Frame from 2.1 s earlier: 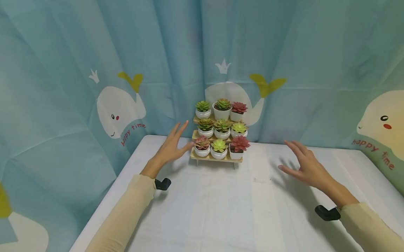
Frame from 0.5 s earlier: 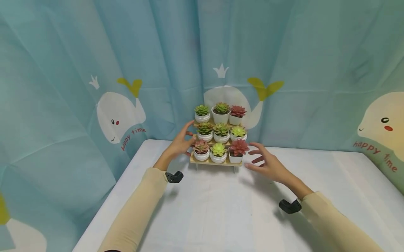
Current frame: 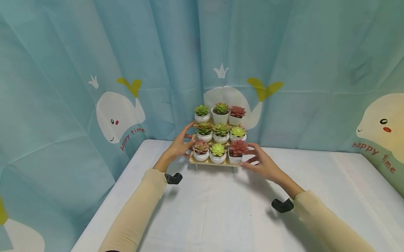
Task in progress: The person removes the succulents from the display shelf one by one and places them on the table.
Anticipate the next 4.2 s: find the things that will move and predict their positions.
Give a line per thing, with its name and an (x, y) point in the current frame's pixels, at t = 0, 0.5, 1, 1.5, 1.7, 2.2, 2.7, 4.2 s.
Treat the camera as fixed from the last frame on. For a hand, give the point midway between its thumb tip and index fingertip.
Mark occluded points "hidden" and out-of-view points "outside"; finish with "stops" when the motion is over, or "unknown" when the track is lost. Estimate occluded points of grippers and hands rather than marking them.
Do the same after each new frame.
red succulent in square white pot: (237, 152) (237, 152) (237, 152) (238, 152) (237, 152) (237, 152) (245, 153) (270, 145)
right hand: (242, 154) (240, 154) (239, 154) (238, 155) (238, 154) (238, 154) (245, 154) (270, 148)

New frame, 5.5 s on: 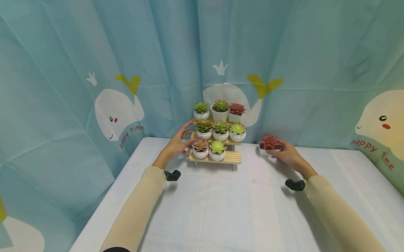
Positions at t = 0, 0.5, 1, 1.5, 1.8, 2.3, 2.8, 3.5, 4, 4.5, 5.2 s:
right hand: (270, 146) (269, 147) (270, 146) (272, 146) (276, 146) (280, 140) (273, 129) (245, 139) (232, 149) (226, 152) (222, 152)

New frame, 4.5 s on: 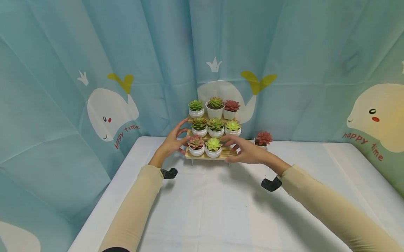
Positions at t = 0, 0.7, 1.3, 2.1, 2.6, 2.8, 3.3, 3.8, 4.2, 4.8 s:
lime green succulent in round white pot: (213, 148) (213, 148) (213, 148) (214, 148) (218, 148) (221, 147) (228, 142) (235, 138) (247, 136) (274, 136)
right hand: (222, 149) (218, 149) (216, 150) (217, 149) (221, 150) (224, 148) (231, 143) (238, 140) (250, 138) (277, 137)

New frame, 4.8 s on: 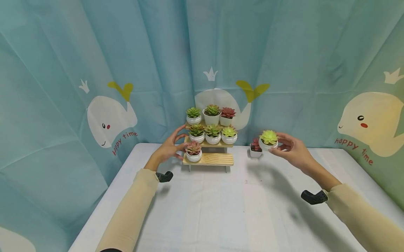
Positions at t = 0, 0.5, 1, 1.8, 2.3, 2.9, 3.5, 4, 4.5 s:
lime green succulent in round white pot: (268, 141) (280, 143) (283, 144) (277, 148) stops
right hand: (271, 142) (283, 145) (286, 146) (280, 150) (282, 151) (282, 152) (287, 150) (294, 151) (294, 150)

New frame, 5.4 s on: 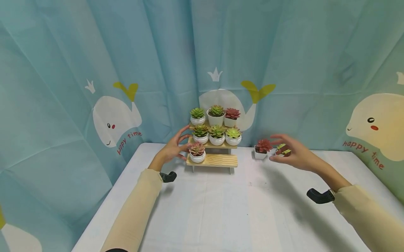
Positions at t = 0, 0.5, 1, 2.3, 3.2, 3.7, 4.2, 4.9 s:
pink succulent in round white pot: (198, 153) (198, 153) (198, 153) (198, 153) (197, 152) (199, 153) (205, 153) (221, 152)
right hand: (270, 149) (246, 149) (227, 151) (200, 154) (199, 154) (200, 155) (207, 155) (222, 153)

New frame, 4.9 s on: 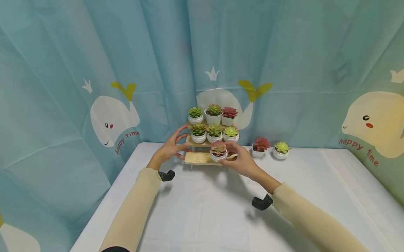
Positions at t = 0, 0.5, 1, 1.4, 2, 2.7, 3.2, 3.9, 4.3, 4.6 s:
pink succulent in round white pot: (218, 151) (233, 149) (249, 149) (264, 146) (287, 144) (304, 139) (305, 144) (300, 149) stops
right hand: (220, 152) (235, 151) (251, 150) (266, 148) (290, 146) (305, 141) (307, 145) (305, 150) stops

